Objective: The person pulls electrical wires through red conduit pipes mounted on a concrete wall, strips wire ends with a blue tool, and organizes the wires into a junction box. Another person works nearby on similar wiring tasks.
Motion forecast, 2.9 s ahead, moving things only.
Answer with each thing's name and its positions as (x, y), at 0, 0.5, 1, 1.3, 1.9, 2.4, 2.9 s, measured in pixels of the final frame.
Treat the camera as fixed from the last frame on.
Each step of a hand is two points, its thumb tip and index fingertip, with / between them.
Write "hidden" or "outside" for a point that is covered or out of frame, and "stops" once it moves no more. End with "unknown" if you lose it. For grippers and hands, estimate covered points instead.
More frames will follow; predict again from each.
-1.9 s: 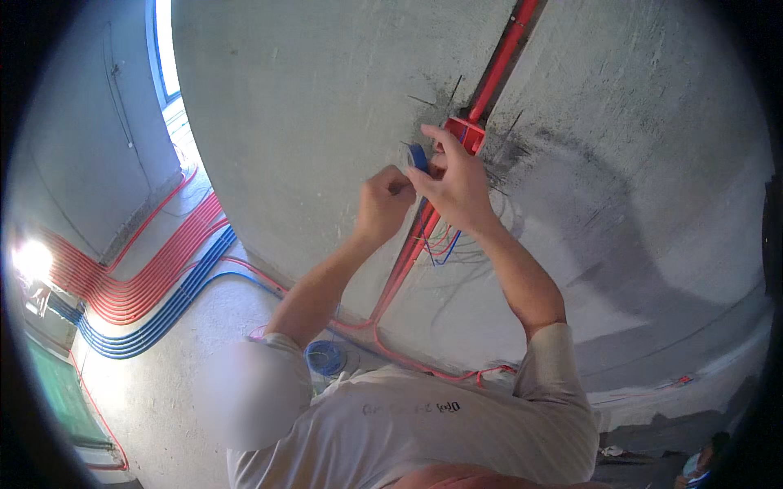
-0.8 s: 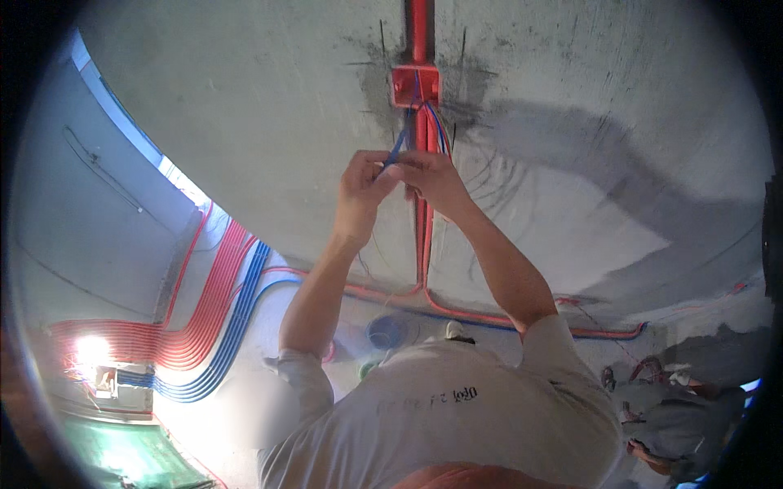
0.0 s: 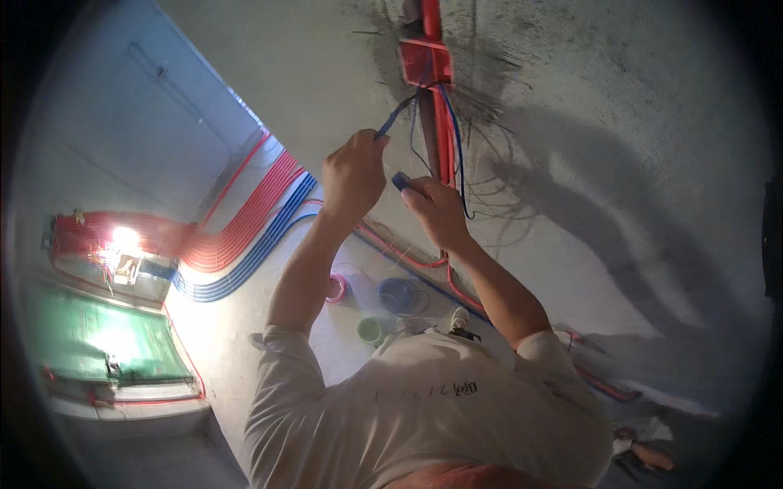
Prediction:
blue electrical tape roll: (401, 182) (360, 282) hidden hidden hidden hidden hidden
bundle of red, blue and yellow-green wires: (387, 127) (372, 188) (372, 188) (371, 166) (362, 142) (250, 123) (288, 162)
left hand: (382, 144)/(375, 139) (355, 282)/(366, 273) (353, 373)/(363, 362) (367, 356)/(371, 345) (362, 211)/(369, 183) (203, 211)/(201, 196) (214, 226)/(210, 210)
right hand: (406, 192)/(408, 191) (368, 293)/(362, 271) (408, 155)/(378, 141) (380, 143)/(369, 137) outside (386, 25)/(401, 19) (435, 61)/(452, 56)

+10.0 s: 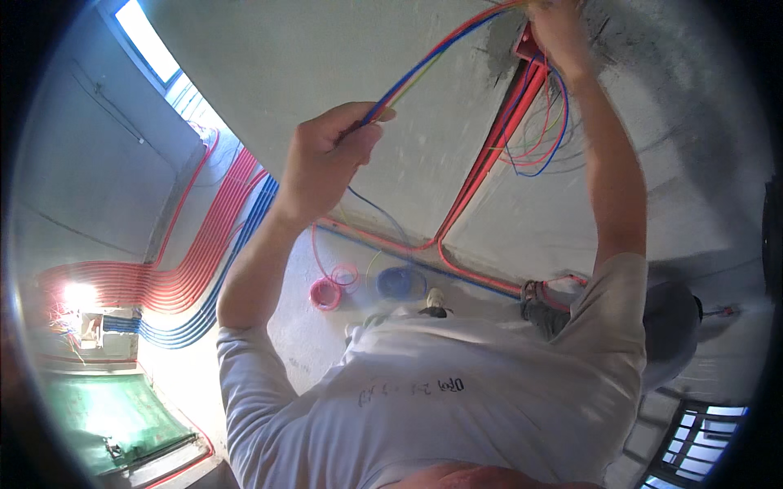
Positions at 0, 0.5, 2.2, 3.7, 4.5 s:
bundle of red, blue and yellow-green wires: (416, 73) (439, 66) outside outside (425, 76)
left hand: (377, 120)/(388, 102) (372, 144)/(385, 127) outside outside (423, 142)/(419, 120)
right hand: outside/(520, 10) outside outside outside (446, 321)/(447, 314)

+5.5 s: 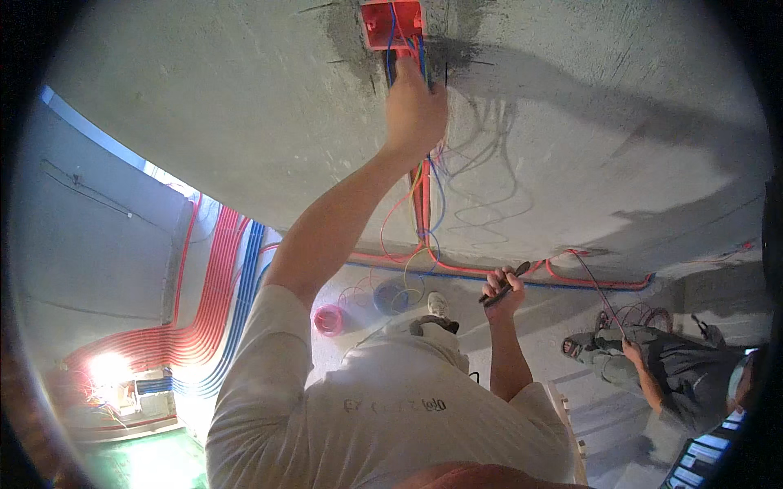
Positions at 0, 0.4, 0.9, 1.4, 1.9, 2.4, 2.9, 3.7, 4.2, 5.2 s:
bundle of red, blue and yellow-green wires: (416, 153) (367, 161) (337, 272) (352, 262) (347, 270) (343, 264) (345, 282) (250, 327) (279, 338) (331, 441)
dark-handled cutting pliers: (504, 284) (463, 218) (350, 231) (386, 259) (361, 284) (349, 278) (367, 286) (438, 368) hidden hidden
left hand: (437, 77)/(418, 75) (368, 204)/(369, 211) (330, 297)/(339, 290) (337, 286)/(346, 286) (335, 291)/(339, 285) (333, 287)/(335, 286) (351, 297)/(340, 300) (236, 313)/(245, 316) (261, 317)/(272, 318) (326, 417)/(333, 408)
right hand: (510, 272)/(507, 274) (446, 217)/(440, 207) (328, 241)/(328, 238) (365, 272)/(368, 260) (369, 293)/(355, 271) (360, 287)/(347, 267) (366, 293)/(364, 282) (426, 372)/(430, 368) (433, 444)/(435, 433) (394, 403)/(408, 378)

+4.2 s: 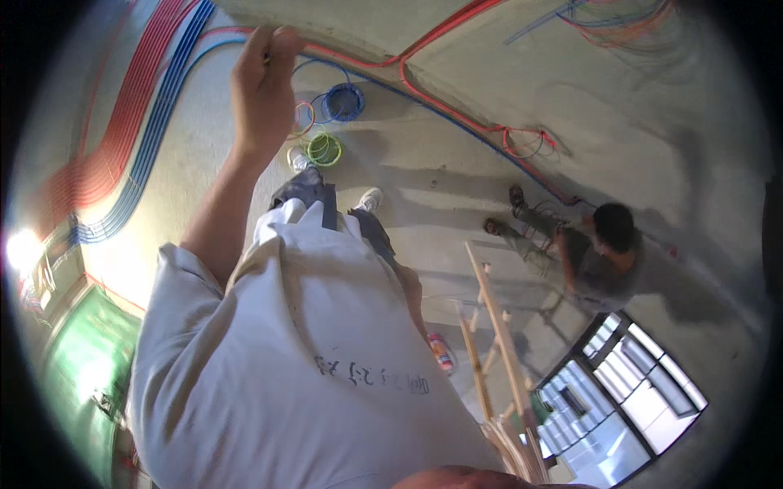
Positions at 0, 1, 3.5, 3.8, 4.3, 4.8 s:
bundle of red, blue and yellow-green wires: (301, 79) (504, 263) (605, 190) (639, 228) (643, 204) (667, 251)
left hand: (288, 34)/(298, 46) (613, 210)/(593, 196) (593, 206)/(591, 189) (640, 80)/(623, 80) (552, 68)/(539, 61) (672, 128)/(661, 131)
right hand: (391, 275)/(394, 262) (437, 211)/(475, 179) (692, 318)/(676, 320) (675, 314)/(678, 300) (685, 312)/(681, 297) (650, 289)/(643, 287)

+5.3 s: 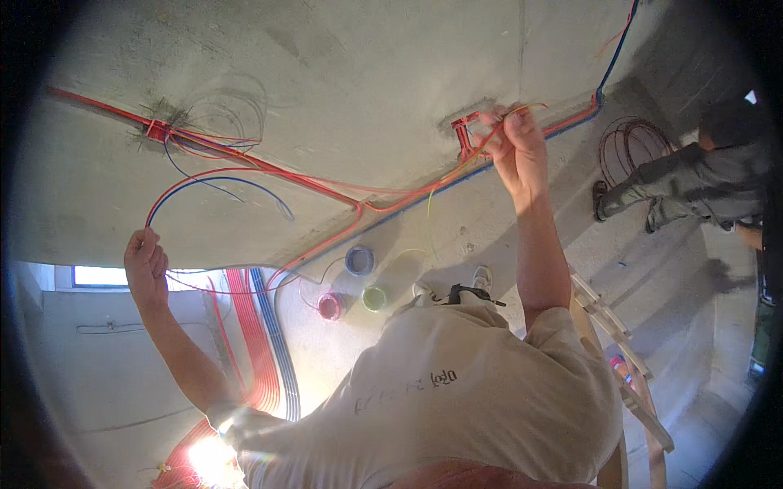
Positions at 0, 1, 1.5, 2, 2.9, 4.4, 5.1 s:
bundle of red, blue and yellow-green wires: (214, 175) (221, 184) (185, 195) (175, 233) (284, 168) (443, 237) (396, 103)
left hand: (144, 228)/(151, 238) (154, 242)/(160, 252) (145, 249)/(153, 254) (133, 264)/(142, 266) (269, 218)/(269, 196) (365, 240)/(367, 237) (391, 159)/(391, 127)
right hand: (519, 115)/(511, 110) (674, 130)/(652, 109) (500, 99)/(489, 111) (393, 197)/(387, 212) (401, 176)/(380, 179) unknown

